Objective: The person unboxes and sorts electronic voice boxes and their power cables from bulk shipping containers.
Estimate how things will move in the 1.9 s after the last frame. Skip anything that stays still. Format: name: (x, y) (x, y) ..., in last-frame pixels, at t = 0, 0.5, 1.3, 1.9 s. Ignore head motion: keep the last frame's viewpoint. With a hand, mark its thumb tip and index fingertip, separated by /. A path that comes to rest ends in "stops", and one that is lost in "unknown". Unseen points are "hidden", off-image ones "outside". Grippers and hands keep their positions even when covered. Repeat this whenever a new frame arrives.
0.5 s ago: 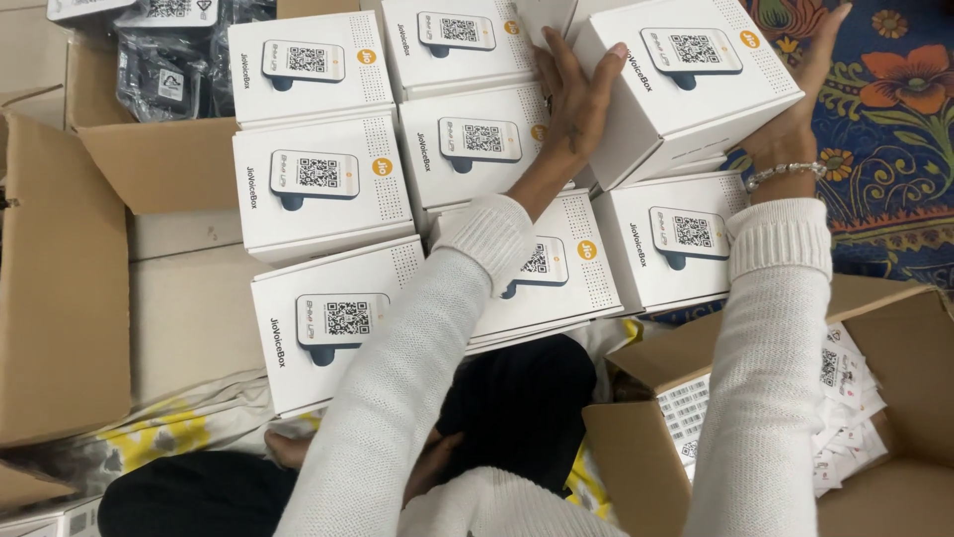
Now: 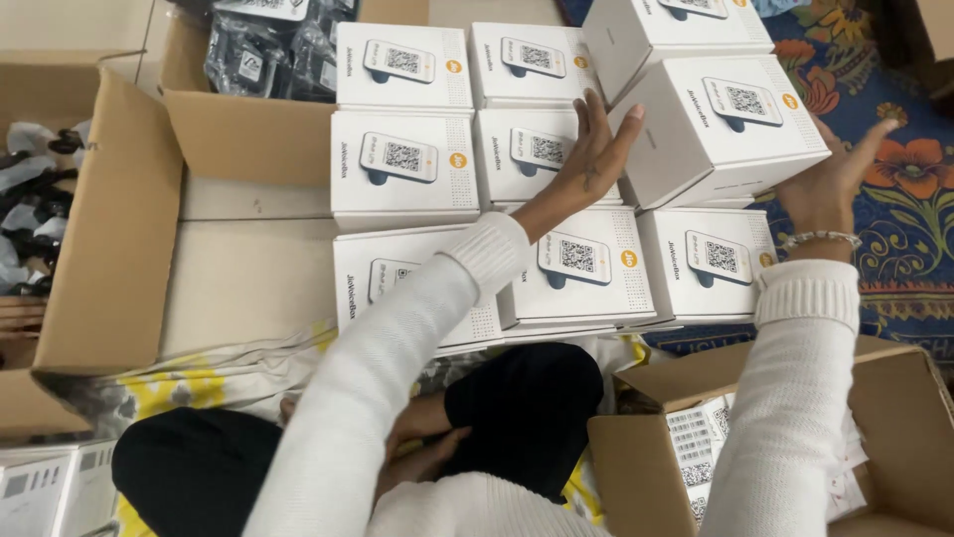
white JioVoiceBox box: hidden outside outside (15, 519)
left hand: (636, 111)/(584, 95) (213, 337)/(192, 287) outside outside
right hand: (895, 123)/(791, 103) (734, 406)/(702, 359) (55, 521)/(105, 491) (132, 482)/(131, 474)

